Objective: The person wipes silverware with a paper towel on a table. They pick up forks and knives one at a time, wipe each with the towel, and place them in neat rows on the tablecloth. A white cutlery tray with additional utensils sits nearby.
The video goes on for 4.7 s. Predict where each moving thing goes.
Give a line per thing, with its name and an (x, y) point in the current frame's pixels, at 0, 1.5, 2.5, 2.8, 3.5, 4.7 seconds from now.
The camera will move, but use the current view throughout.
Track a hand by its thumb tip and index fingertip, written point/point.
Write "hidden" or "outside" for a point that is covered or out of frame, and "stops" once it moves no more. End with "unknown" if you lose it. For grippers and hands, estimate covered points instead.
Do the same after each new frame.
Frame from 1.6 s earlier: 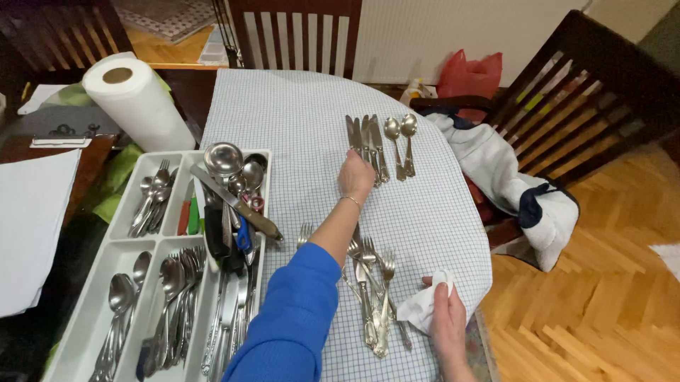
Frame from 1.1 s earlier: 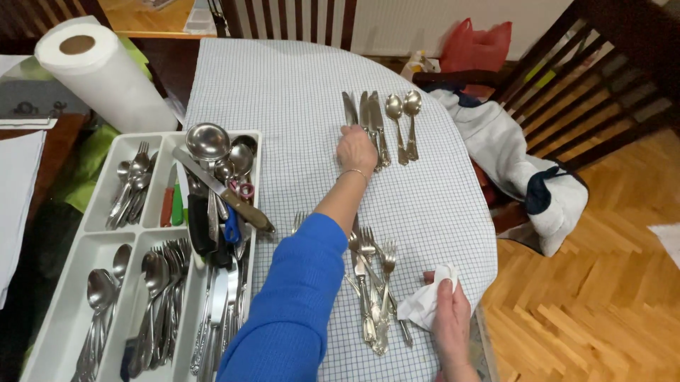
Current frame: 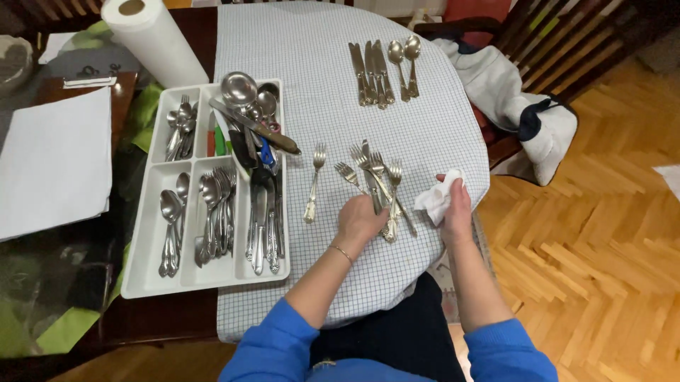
crumpled white paper towel: (437, 197) (388, 216) (404, 175) (393, 135) (362, 155) (374, 116)
silver table knife: (371, 183) (356, 167) (344, 131) (364, 139) (368, 134) (368, 180)
left hand: (389, 216)/(375, 221) (363, 205)/(362, 203) (347, 157)/(352, 165) (357, 166)/(370, 173) (359, 177)/(371, 175) (362, 209)/(375, 221)
right hand: (461, 179)/(439, 176) (394, 214)/(401, 196) (405, 183)/(418, 174) (371, 144)/(385, 136) (366, 148)/(380, 143) (384, 116)/(380, 130)

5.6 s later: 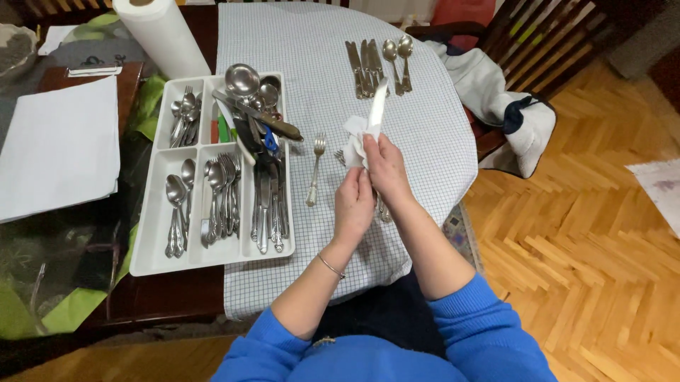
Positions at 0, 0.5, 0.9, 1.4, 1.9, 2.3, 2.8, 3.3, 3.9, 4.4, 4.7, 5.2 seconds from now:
crumpled white paper towel: (357, 142) (359, 126) (388, 108) (362, 151) (366, 136) (405, 112) (363, 156) (372, 141) (369, 189) (372, 176) (369, 185) (377, 189)
silver table knife: (372, 136) (370, 141) (382, 169) (372, 146) (373, 157) (382, 174) (378, 148) (377, 170) (365, 153) (390, 147) (379, 142) (373, 140)
left hand: (365, 170)/(372, 181) (366, 178)/(373, 189) (373, 201)/(379, 211) (367, 182)/(373, 190) (367, 186)/(373, 198) (372, 208)/(381, 218) (371, 184)/(375, 191) (370, 200)/(379, 211) (353, 185)/(366, 195) (376, 206)/(383, 219) (374, 202)/(376, 213) (377, 161)/(379, 160)
right hand: (366, 137)/(359, 140) (375, 118)/(370, 135) (404, 106)/(394, 119) (372, 146)/(365, 155) (378, 127)/(377, 142) (413, 111)/(403, 118) (375, 151)/(369, 156) (388, 132)/(380, 142) (371, 170)/(365, 179) (384, 165)/(377, 168) (381, 177)/(373, 178) (380, 181)/(379, 194)

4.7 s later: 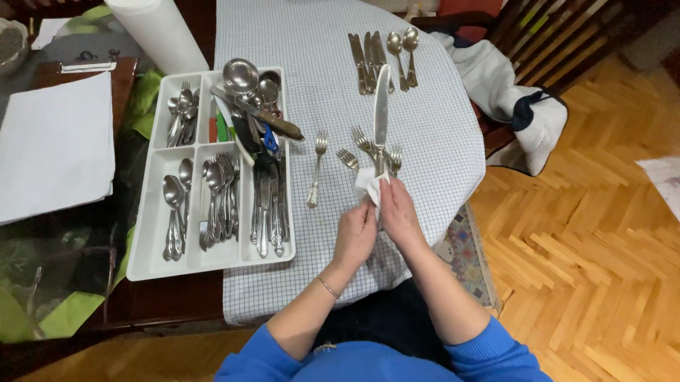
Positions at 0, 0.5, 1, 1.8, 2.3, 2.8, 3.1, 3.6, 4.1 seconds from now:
crumpled white paper towel: (370, 187) (378, 191) (424, 177) (433, 179) (429, 174) stops
silver table knife: (380, 143) (374, 141) (348, 63) (351, 53) stops
silver fork: (355, 166) (355, 166) (355, 166) (355, 166) (355, 166) (363, 160) (365, 162) (358, 140) (354, 160)
left hand: (375, 205)/(377, 216) (379, 162)/(381, 161) (360, 73)/(355, 84) (348, 67)/(351, 66) (379, 103)/(370, 108) (362, 151)/(354, 163) (359, 151)/(355, 159) (352, 136)/(352, 136) (354, 164)/(354, 157)
right hand: (383, 179)/(374, 180) (382, 183)/(380, 195) (439, 169)/(433, 169) (450, 172)/(438, 187) (445, 166)/(436, 171) (437, 160)/(436, 159) stops

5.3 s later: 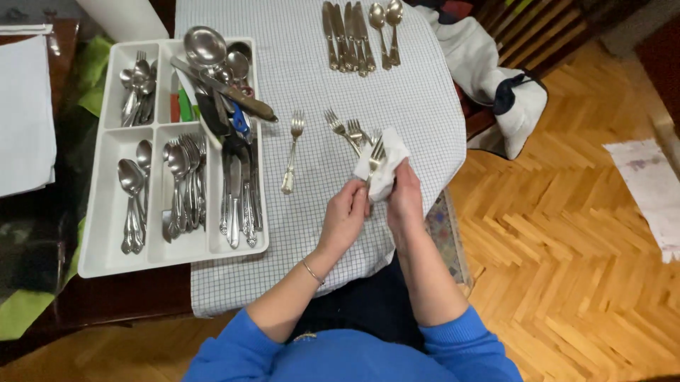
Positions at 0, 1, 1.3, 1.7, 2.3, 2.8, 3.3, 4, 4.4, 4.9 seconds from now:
crumpled white paper towel: (385, 164) (381, 139) (409, 141) (365, 154) (357, 167) (358, 170) (396, 124) (369, 126) (383, 84) (391, 129)
silver fork: (370, 177) (367, 184) (357, 176) (367, 146) (359, 130) (353, 130) (369, 147) (365, 137) (365, 135) (345, 135)
left hand: (363, 190)/(371, 194) (355, 208)/(367, 220) (344, 202)/(360, 212) (361, 180)/(373, 185) (347, 186)/(362, 197) (360, 140)/(366, 138) (366, 157)/(377, 175) (359, 157)/(368, 173) (359, 164)/(369, 182) (346, 138)/(356, 149)
right hand: (404, 161)/(392, 157) (385, 135)/(377, 138) (418, 127)/(406, 139) (367, 141)/(360, 158) (357, 163)/(352, 179) (356, 173)/(345, 175) (405, 116)/(393, 113) (369, 110)/(361, 109) (379, 91)/(374, 94) (401, 130)/(388, 135)

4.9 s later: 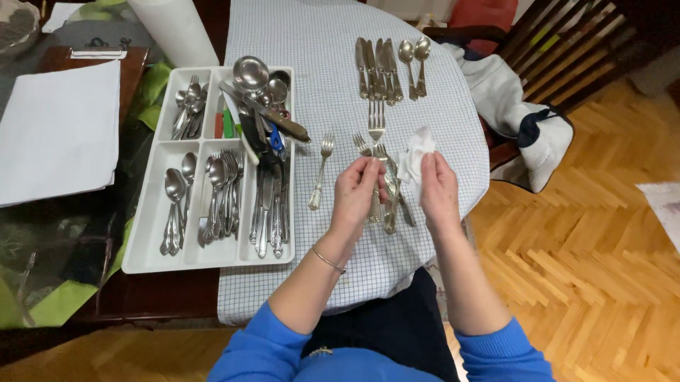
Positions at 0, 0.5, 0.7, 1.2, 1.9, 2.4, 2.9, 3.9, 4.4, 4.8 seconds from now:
crumpled white paper towel: (418, 155) (403, 134) (424, 106) (397, 183) (440, 111) (447, 94) (444, 91) (417, 176) (395, 205) (394, 218)
silver fork: (376, 157) (398, 153) (398, 171) (377, 139) (435, 81) stops
silver fork: (322, 172) (322, 172) (322, 172) (322, 172) (322, 172) (322, 172) (322, 172) (322, 172) (321, 168) (349, 177)
left hand: (376, 160)/(385, 171) (390, 175)/(398, 187) (393, 181)/(402, 196) (380, 143)/(389, 148) (367, 237)/(373, 220) (361, 256)/(363, 240) (357, 252)/(363, 238) (352, 192)/(354, 180) (322, 178)/(321, 173) (352, 188)/(353, 185)
right hand: (427, 157)/(414, 160) (404, 125)/(400, 130) (420, 111)/(414, 117) (378, 187)/(380, 177) (432, 110)/(433, 113) (441, 94)/(444, 103) (440, 92)/(448, 88) (425, 152)/(418, 155) (381, 210)/(403, 198) (399, 201)/(396, 201)

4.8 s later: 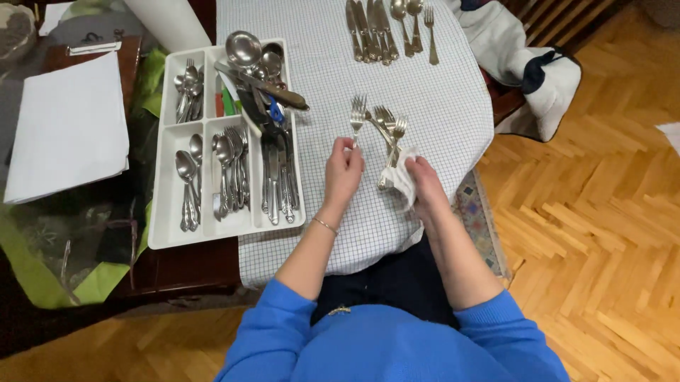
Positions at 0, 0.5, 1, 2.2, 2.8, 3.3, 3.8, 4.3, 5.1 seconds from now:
crumpled white paper towel: (402, 178) (397, 143) (418, 149) (396, 121) (434, 45) (381, 111) (375, 119) (387, 161) (388, 102)
silver fork: (353, 140) (374, 128) (363, 130) (399, 131) (387, 134) (386, 102) (386, 94) (375, 109) (384, 114)
left hand: (357, 151)/(357, 148) (387, 146)/(384, 142) (360, 141)/(377, 148) (389, 155)/(403, 170) (377, 154)/(393, 171) (381, 130)/(395, 145) (380, 151)/(389, 169) (383, 121)/(378, 120) (382, 133)/(394, 144)
right hand: (405, 161)/(402, 162) (404, 141)/(405, 128) (420, 143)/(429, 141) (401, 101)/(396, 101) (443, 37)/(423, 47) (383, 94)/(377, 113) (379, 110)/(375, 127) (379, 141)/(375, 158) (415, 90)/(405, 92)

